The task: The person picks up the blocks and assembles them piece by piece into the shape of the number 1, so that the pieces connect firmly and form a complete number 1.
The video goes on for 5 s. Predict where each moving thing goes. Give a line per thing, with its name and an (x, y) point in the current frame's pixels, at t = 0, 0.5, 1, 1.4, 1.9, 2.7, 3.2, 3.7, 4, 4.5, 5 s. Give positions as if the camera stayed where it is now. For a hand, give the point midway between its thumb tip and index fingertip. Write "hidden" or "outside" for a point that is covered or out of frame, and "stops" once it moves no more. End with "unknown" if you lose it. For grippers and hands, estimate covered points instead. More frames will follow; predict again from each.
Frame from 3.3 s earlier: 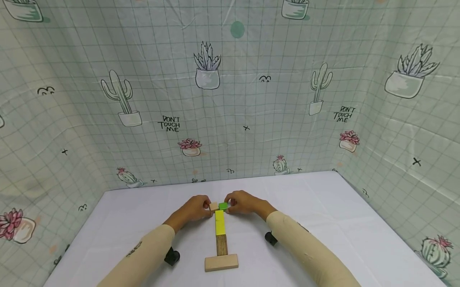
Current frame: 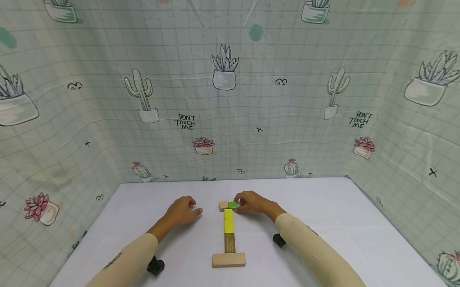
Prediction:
plain wooden cube block: hidden (190, 216) (190, 217) (191, 217) (191, 217) (190, 217) (190, 217) (191, 217) (192, 216) (195, 216) (200, 214)
left hand: (201, 206) (194, 214) (191, 219) (192, 219) (192, 220) (192, 220) (191, 220) (192, 220) (193, 220) (196, 219) (200, 218)

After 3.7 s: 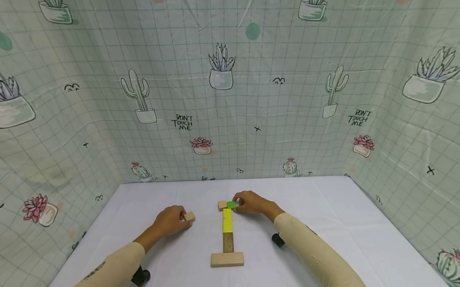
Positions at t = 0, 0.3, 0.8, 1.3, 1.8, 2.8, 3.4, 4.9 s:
plain wooden cube block: (190, 217) (191, 216) (194, 216) (198, 214) (202, 214) (207, 211) (210, 210) (212, 208)
left hand: (190, 220) (191, 220) (195, 219) (199, 217) (203, 217) (208, 214) (211, 212) (214, 211)

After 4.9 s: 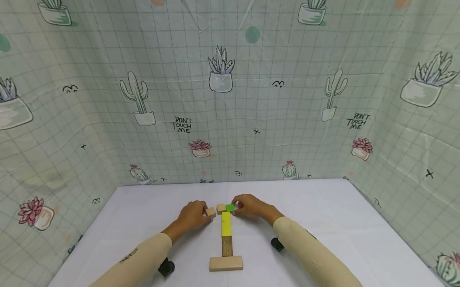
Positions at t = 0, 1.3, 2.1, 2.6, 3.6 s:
right hand: (234, 209) (234, 209) (234, 209) (234, 209) (243, 202)

